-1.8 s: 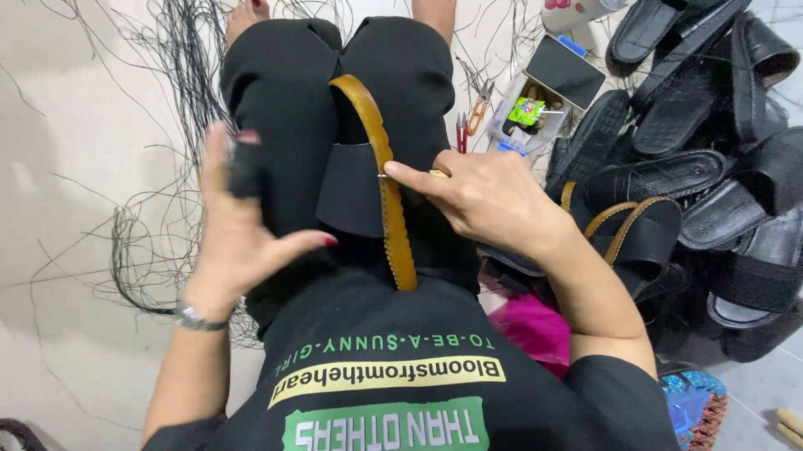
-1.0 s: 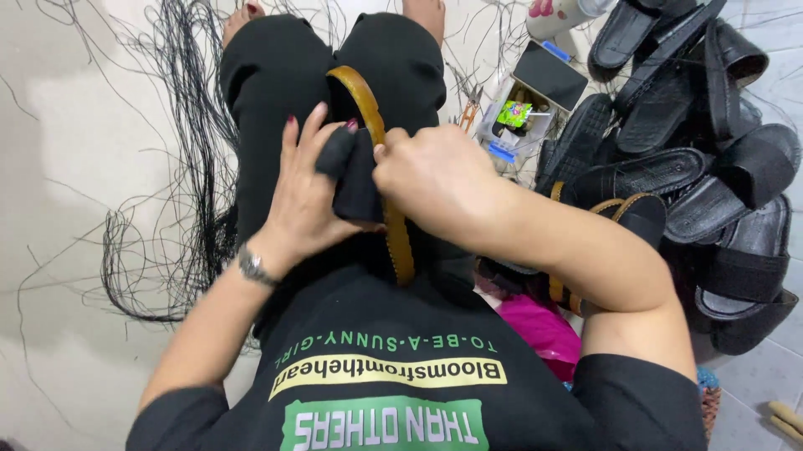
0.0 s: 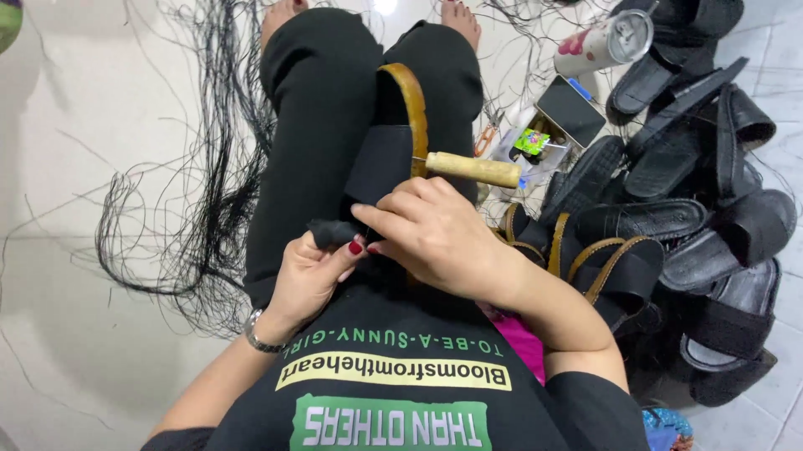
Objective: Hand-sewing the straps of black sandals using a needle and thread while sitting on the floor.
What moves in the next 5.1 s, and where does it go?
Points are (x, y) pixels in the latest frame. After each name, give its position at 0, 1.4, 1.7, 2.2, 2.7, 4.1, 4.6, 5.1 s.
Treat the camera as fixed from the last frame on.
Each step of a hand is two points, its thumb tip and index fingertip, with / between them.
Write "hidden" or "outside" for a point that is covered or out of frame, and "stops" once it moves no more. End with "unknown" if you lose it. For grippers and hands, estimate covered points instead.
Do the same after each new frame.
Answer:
black sandal with tan sole: (394, 163) (394, 163) (394, 163) (394, 163) (394, 163) (415, 163) (420, 164) (414, 172)
wooden-handled sewing awl: (464, 168) (461, 192) (474, 187) (797, 166) (466, 171) (452, 165) (440, 161) (479, 168)
left hand: (359, 244)/(364, 239) (290, 221)/(282, 203) (299, 222)/(291, 207) (169, 246)/(157, 229) (331, 274)/(342, 257) (393, 226)/(386, 121) (414, 214)/(391, 136) (311, 251)/(311, 240)
right hand: (368, 240)/(356, 208) (426, 191)/(422, 189) (476, 186)/(458, 155) (787, 152)/(784, 166) (431, 172)/(433, 167) (459, 173)/(430, 151) (449, 169)/(428, 160) (546, 132)/(536, 110)

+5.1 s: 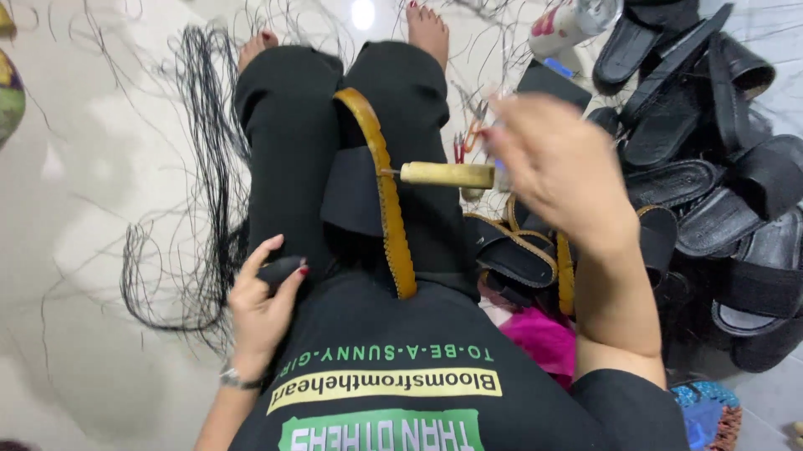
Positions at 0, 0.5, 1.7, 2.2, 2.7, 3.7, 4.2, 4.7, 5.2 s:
black sandal with tan sole: (371, 193) (371, 193) (358, 207) (362, 195) (362, 195) (362, 195) (362, 195) (351, 170) (374, 217)
wooden-handled sewing awl: (442, 174) (442, 174) (373, 190) (450, 191) (444, 184) (432, 170) (419, 162) (357, 115) (409, 187)
left hand: (301, 274)/(299, 263) (333, 285)/(340, 290) (347, 243)/(340, 229) (274, 244)/(260, 226) (282, 234)/(267, 216) (311, 272)/(316, 233) (346, 263)/(326, 294) (277, 202)/(274, 177) (330, 265)/(311, 241)
right hand: (497, 130)/(488, 107) (342, 279)/(321, 251) (395, 195)/(376, 184) (410, 203)/(416, 166) (433, 188)/(423, 163) (397, 163)/(403, 172) (383, 164)/(382, 160) (347, 101)/(321, 45) (375, 195)/(353, 133)

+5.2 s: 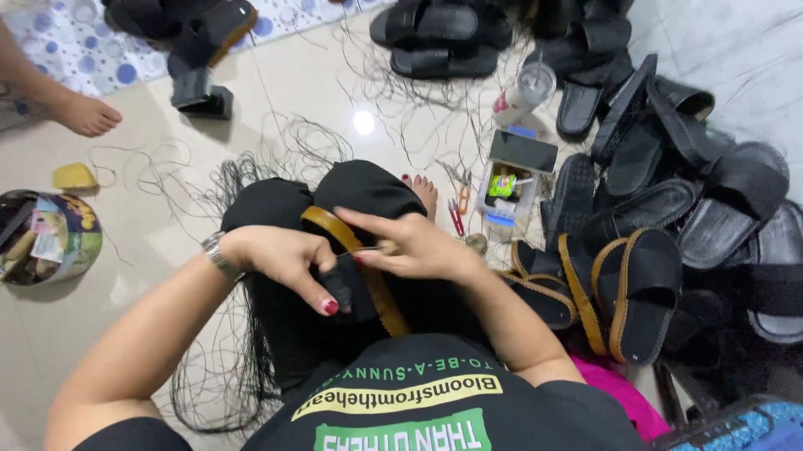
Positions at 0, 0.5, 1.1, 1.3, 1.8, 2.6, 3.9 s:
black sandal with tan sole: (361, 276) (342, 226) (342, 226) (338, 243) stops
wooden-handled sewing awl: (384, 247) (460, 210) (427, 238) (412, 250) (402, 256) (379, 271) (383, 275)
black sewing thread strand: hidden (199, 285) hidden hidden hidden (317, 246) (338, 242)
left hand: (334, 323)/(319, 307) (114, 229)/(135, 216) (307, 230)/(299, 181) (330, 221)/(326, 181) (349, 205)/(316, 203) (300, 255)/(286, 258) (313, 246)/(322, 235)
right hand: (365, 261)/(339, 215) (459, 217)/(457, 209) (445, 261)/(418, 225) (407, 262)/(376, 240) (415, 264)/(378, 229) (377, 276)/(379, 253) (385, 282)/(376, 250)

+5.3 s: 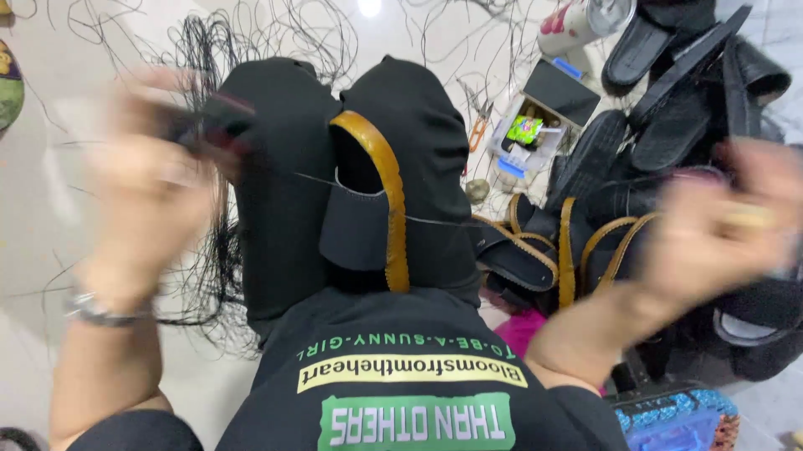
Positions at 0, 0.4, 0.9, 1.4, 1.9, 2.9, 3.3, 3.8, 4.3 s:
black sandal with tan sole: (371, 210) (371, 210) (371, 210) (371, 212) (371, 212) (374, 194) stops
wooden-handled sewing awl: (743, 218) (444, 231) (462, 216) (451, 220) (444, 215) (411, 208) (406, 220) (404, 219) (422, 219)
black sewing thread strand: (320, 180) (404, 219) (292, 171) (340, 186) hidden hidden (356, 169) (356, 176) (367, 184)
left hand: (202, 151)/(186, 174) (312, 231)/(319, 231) (169, 112)/(164, 140) (361, 163)/(315, 137) (375, 147)/(315, 132) (318, 209)/(278, 204) (331, 176)/(331, 173) (325, 178)/(332, 175) (328, 183)/(337, 178)
right hand: (610, 184)/(617, 144) (411, 228)/(413, 216) (445, 230)/(421, 193) (454, 235)/(413, 193) (432, 237)/(406, 195) (413, 217)/(411, 190) (402, 225)/(404, 196) (405, 228)/(402, 196) (443, 247)/(427, 203)

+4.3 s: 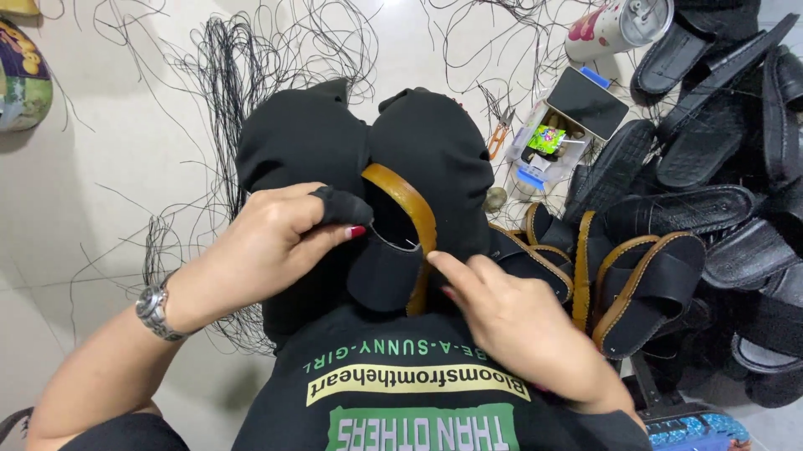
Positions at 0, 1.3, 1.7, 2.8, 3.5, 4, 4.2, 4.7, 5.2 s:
wooden-handled sewing awl: (437, 263) outside (475, 255) (465, 249) (461, 265) (422, 249) (418, 266) (416, 269) (505, 284)
black sewing thread strand: (381, 233) (330, 216) (350, 224) (312, 192) hidden hidden hidden (377, 234) (434, 262)
left hand: (342, 232)/(351, 227) (156, 140)/(103, 110) (326, 256)/(278, 265) (159, 108)/(140, 123) (401, 184)/(348, 169) (363, 200)/(351, 157) (332, 240)/(288, 251) (347, 239)/(344, 234) (340, 211)/(355, 189)
right hand: (457, 292)/(442, 247) (794, 201)/outside (442, 235)/(443, 241) (462, 265)/(438, 231) (469, 279)/(445, 228) (429, 272)/(424, 233) (410, 273)/(418, 240) (410, 272)/(414, 247) (496, 298)/(485, 279)

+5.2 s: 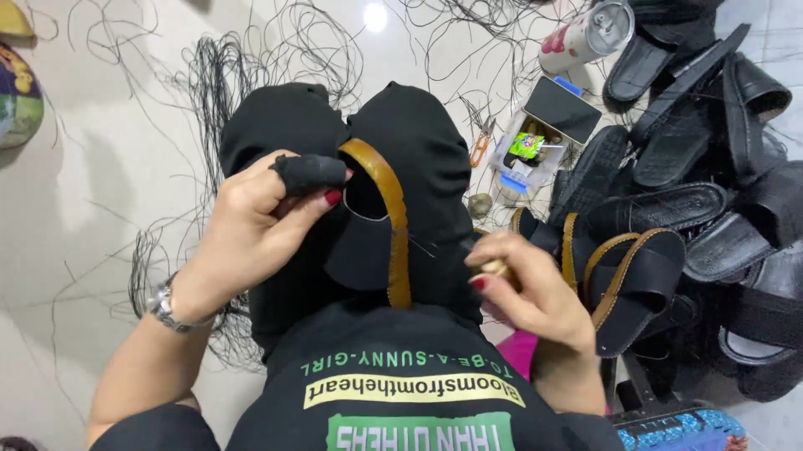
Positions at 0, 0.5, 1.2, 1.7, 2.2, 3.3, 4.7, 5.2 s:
black sandal with tan sole: (375, 228) (375, 228) (375, 228) (375, 228) (409, 237) (358, 215) stops
wooden-handled sewing awl: (492, 267) (451, 251) (453, 251) (455, 247) (424, 210) (439, 238) (431, 232) (415, 232)
black sewing thread strand: (422, 246) (411, 241) hidden hidden hidden (321, 198) (410, 200) hidden
left hand: (330, 198)/(344, 176) (344, 219)/(356, 198) (312, 278)/(261, 283) (339, 270)/(321, 290) (330, 281)/(338, 293) (79, 187)/(51, 175) (385, 173)/(342, 149) (376, 184)/(337, 153)
right hand: (485, 282)/(473, 262) (457, 247)/(437, 214) (424, 253)/(420, 215) (420, 239)/(425, 240) (409, 190)/(411, 129) (431, 251)/(404, 216) (421, 243)/(397, 205) (426, 247)/(401, 214)

